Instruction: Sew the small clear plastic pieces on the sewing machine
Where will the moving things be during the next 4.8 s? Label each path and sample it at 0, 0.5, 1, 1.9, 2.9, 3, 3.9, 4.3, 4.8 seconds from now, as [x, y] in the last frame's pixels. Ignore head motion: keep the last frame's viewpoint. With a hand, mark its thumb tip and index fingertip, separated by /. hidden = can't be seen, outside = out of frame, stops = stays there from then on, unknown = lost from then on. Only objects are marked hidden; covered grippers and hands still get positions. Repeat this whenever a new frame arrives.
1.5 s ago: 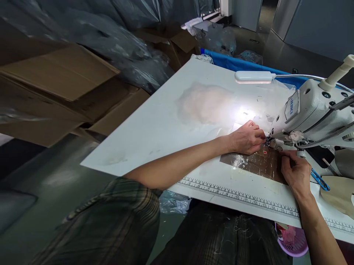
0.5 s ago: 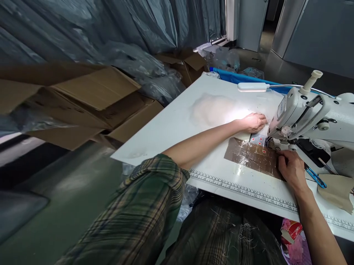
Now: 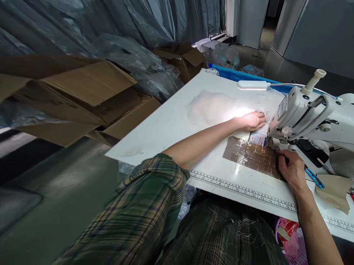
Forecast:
small clear plastic piece: [260, 129] [256, 133] [251, 139] [254, 148] [253, 161] [252, 163] [249, 150] [257, 153] [257, 155]
right hand: [281, 155]/[274, 153] [281, 156]/[275, 153] [274, 157]/[268, 155] [267, 154]/[268, 157] [255, 167]/[255, 162] [255, 167]/[253, 171] [265, 158]/[257, 152] [269, 156]/[261, 151] [266, 164]/[256, 162]

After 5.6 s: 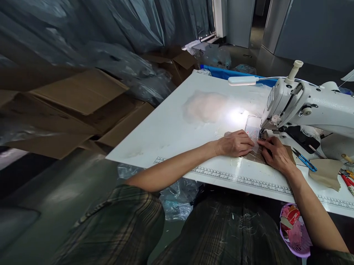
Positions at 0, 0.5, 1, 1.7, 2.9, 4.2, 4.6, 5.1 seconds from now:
left hand: [251, 149]/[252, 151] [251, 149]/[251, 151] [251, 155]/[252, 149] [250, 157]/[251, 144] [254, 144]/[257, 138] [252, 150]/[253, 149] [251, 152]/[252, 151] [250, 154]/[251, 151]
right hand: [263, 148]/[256, 141] [265, 149]/[256, 144] [262, 153]/[253, 149] [261, 153]/[253, 150] [263, 151]/[255, 145] stops

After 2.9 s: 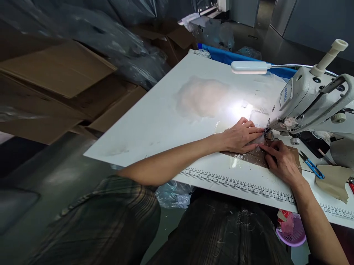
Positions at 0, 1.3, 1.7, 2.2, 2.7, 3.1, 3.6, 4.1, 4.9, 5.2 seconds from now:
small clear plastic piece: [258, 139] [259, 139] [259, 138] [259, 138] [260, 136] [260, 136] [260, 132] [260, 130] [260, 125] [259, 125]
left hand: [257, 145]/[260, 138] [255, 152]/[256, 150] [254, 154]/[255, 152] [252, 156]/[254, 152] [253, 155]/[256, 152] [253, 154]/[256, 150] [254, 153]/[257, 145] [257, 153]/[255, 141] [259, 152]/[260, 134] [259, 135]/[261, 123]
right hand: [267, 152]/[258, 145] [268, 152]/[259, 145] [268, 151]/[259, 145] [268, 151]/[259, 145] [267, 151]/[259, 145] [266, 151]/[260, 144] [265, 149]/[261, 140] [267, 149]/[262, 139] [278, 143]/[277, 140] [281, 142]/[277, 141]

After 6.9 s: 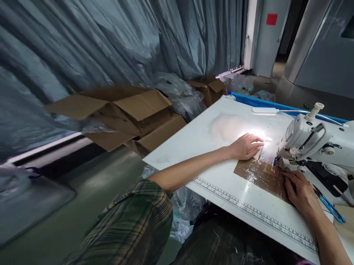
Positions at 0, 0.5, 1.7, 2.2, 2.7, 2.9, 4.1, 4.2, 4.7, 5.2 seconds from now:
small clear plastic piece: hidden hidden [250, 162] [255, 167] [258, 167] [259, 169] [237, 180] [217, 172] [217, 150] [267, 173]
left hand: [258, 148]/[263, 145] [232, 135]/[232, 134] [256, 135]/[257, 135] [225, 127]/[233, 125] [254, 159]/[252, 161] [263, 165]/[260, 166] [248, 171]/[249, 170] [233, 169]/[234, 169] [231, 148]/[234, 144] [271, 170]/[264, 171]
right hand: [286, 177]/[280, 174] [285, 178]/[281, 174] [259, 193]/[250, 180] [262, 195]/[256, 188] [276, 181]/[269, 179] [282, 175]/[274, 171] [281, 174]/[276, 170] [278, 175]/[273, 171] [273, 178]/[268, 174] [280, 171]/[271, 171]

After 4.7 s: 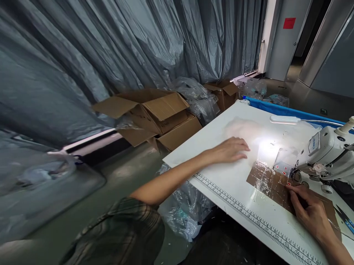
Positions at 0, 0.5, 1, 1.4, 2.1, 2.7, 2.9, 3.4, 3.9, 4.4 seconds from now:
small clear plastic piece: [235, 158] [290, 191] [286, 187] [283, 189] [276, 183] [223, 146] [223, 150] [228, 157] stops
small clear plastic piece: hidden hidden hidden hidden hidden hidden hidden [251, 138] [271, 177] [289, 198]
left hand: [245, 155]/[248, 151] [290, 185]/[282, 184] [279, 171]/[276, 170] [273, 177]/[273, 180] [265, 168]/[265, 169] [227, 138]/[232, 142] [235, 133]/[238, 131] [251, 139]/[251, 141] [267, 168]/[267, 167] [286, 198]/[285, 193]
right hand: [291, 193]/[285, 187] [299, 186]/[288, 184] [297, 189]/[288, 181] [299, 188]/[290, 181] [296, 190]/[289, 183] [294, 192]/[288, 185] [294, 191]/[288, 186] [292, 194]/[286, 188] [296, 191]/[286, 184] [283, 209]/[274, 187]

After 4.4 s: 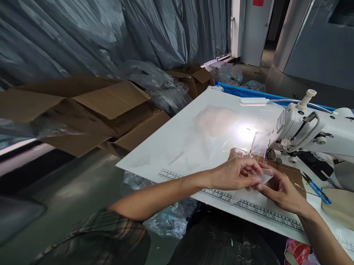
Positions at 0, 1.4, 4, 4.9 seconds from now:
small clear plastic piece: [262, 176] [262, 162] [262, 157] [262, 155]
white lace bundle: hidden [323, 157] [334, 170] [329, 165]
left hand: [259, 177]/[259, 172] [258, 175]/[265, 164] [262, 167]/[260, 167] [261, 166]/[260, 167]
right hand: [257, 187]/[250, 169] [268, 167]/[268, 168] [337, 168]/[330, 156] [319, 163]/[320, 154]

